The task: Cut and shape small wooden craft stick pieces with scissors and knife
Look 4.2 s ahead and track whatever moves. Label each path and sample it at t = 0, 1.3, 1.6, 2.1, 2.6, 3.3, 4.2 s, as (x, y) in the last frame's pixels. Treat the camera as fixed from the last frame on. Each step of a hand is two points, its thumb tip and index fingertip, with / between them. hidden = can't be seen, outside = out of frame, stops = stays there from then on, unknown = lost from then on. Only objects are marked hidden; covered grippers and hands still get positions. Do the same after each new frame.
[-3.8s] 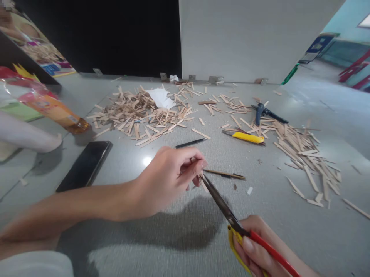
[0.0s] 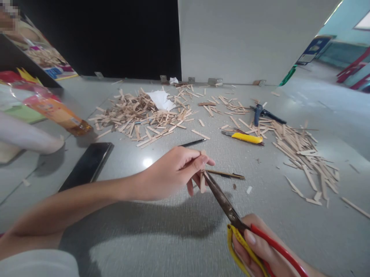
wooden craft stick: (202, 172) (201, 172) (200, 174) (200, 178) (196, 182) (200, 176) (198, 176)
left hand: (212, 157)/(214, 175) (214, 158)/(214, 173) (211, 159)/(212, 175) (215, 167)/(213, 186) (213, 177)/(211, 193) (211, 162)/(212, 178) (211, 163)/(211, 180)
right hand: (242, 227)/(241, 252) (250, 231)/(244, 255) (248, 232)/(241, 251) (240, 232)/(243, 248) (242, 234)/(253, 260) (240, 230)/(243, 247) unknown

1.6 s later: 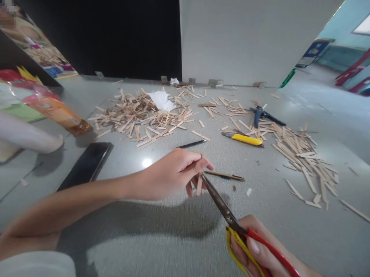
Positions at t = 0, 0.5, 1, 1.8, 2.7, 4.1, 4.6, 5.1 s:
red and yellow handled scissors: (231, 219) (232, 222) (232, 226) (233, 221) hidden (234, 222) (237, 215) (236, 214)
wooden craft stick: (201, 175) (200, 179) (196, 183) (200, 177) (198, 178) (196, 182) (197, 174) (198, 171)
left hand: (212, 161)/(213, 177) (216, 168)/(213, 187) (214, 179)/(211, 195) (211, 163)/(212, 180) (212, 165)/(211, 182) (224, 174)/(212, 192) (211, 157)/(213, 167) (203, 157)/(212, 163)
right hand: (248, 235)/(241, 254) (240, 235)/(243, 251) (242, 237)/(252, 263) (241, 232)/(242, 250) unknown

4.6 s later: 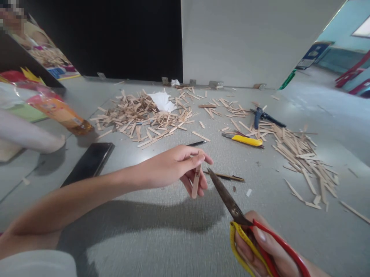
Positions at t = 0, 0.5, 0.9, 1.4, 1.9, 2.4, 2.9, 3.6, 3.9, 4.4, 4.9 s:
red and yellow handled scissors: (237, 215) (236, 214) (238, 215) (253, 175) (255, 160) stops
wooden craft stick: (197, 175) (199, 171) (199, 172) (206, 167) (202, 156) (205, 159) (200, 162) stops
slim brass-colored craft knife: (225, 176) (225, 176) (225, 176) (225, 176) (221, 176) (223, 167) (215, 172) (216, 173) (217, 175) (218, 175) (216, 173)
left hand: (211, 157)/(213, 167) (203, 157)/(213, 163) (207, 180)/(212, 154) (207, 174)/(210, 174) (200, 160)/(202, 162) (202, 161)/(198, 172) (199, 164)/(191, 173) stops
right hand: (253, 226)/(248, 252) (252, 231)/(244, 255) (254, 229)/(245, 256) (241, 178)/(254, 194) (233, 180)/(224, 175) (226, 176)/(216, 166) (220, 180)/(211, 171) (220, 182)/(210, 170) (219, 182)/(210, 171) (217, 179)/(208, 172) (216, 174)/(206, 169)

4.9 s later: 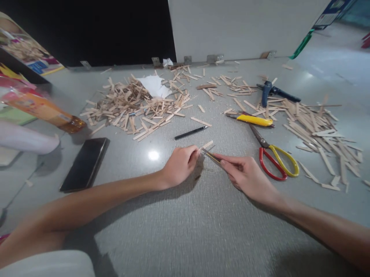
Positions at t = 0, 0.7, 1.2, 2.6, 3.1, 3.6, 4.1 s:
wooden craft stick: (203, 148) (203, 144) (201, 146) (201, 145) (201, 144) (202, 142) (208, 143)
left hand: (200, 152)/(193, 163) (206, 147)/(205, 159) (211, 151)/(208, 163) (206, 152)/(200, 164) (209, 148)/(204, 161) (210, 148)/(202, 160) (209, 146)/(201, 150)
right hand: (219, 162)/(208, 157) (221, 167)/(211, 154) (222, 167)/(211, 155) (224, 170)/(213, 157) (222, 167)/(211, 156) (226, 166)/(212, 154) (238, 159)/(234, 160)

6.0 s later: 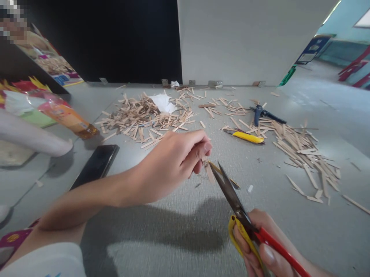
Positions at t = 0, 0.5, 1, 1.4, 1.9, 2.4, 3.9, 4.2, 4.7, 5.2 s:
red and yellow handled scissors: hidden hidden (235, 218) (234, 218) (236, 214) (237, 214) (235, 213) stops
left hand: (209, 145)/(203, 163) (206, 150)/(202, 167) (206, 151)/(203, 169) (204, 153)/(201, 171) (217, 150)/(210, 168) (214, 155)/(209, 174) (214, 152)/(210, 172) (213, 155)/(210, 174) (212, 151)/(209, 170) (213, 153)/(209, 171)

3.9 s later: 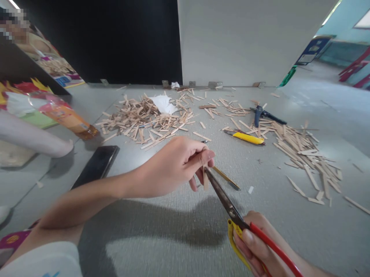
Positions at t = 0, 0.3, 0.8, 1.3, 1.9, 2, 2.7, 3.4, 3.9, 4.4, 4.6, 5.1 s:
wooden craft stick: (205, 169) (204, 170) (203, 169) (203, 170) (201, 172) (203, 172) (203, 170) (200, 175) (204, 166) (204, 162) (204, 164) (204, 166)
left hand: (214, 153)/(210, 173) (213, 156)/(210, 176) (212, 152)/(209, 171) (213, 154)/(208, 173) (210, 159)/(208, 178) (213, 158)/(207, 176) (214, 156)/(209, 173) (209, 162)/(205, 179) (217, 183)/(225, 161) (208, 172)/(220, 160) (208, 171)/(220, 161) (206, 172)/(218, 165)
right hand: (238, 233)/(254, 262) (242, 225)/(255, 264) (254, 223)/(249, 255) (241, 223)/(253, 263) (239, 230)/(257, 264) (243, 219)/(255, 258) (247, 225)/(257, 264) (234, 231)/(252, 251) (240, 226)/(263, 268) (254, 213)/(250, 245) (251, 214)/(251, 247) (239, 222)/(245, 249)

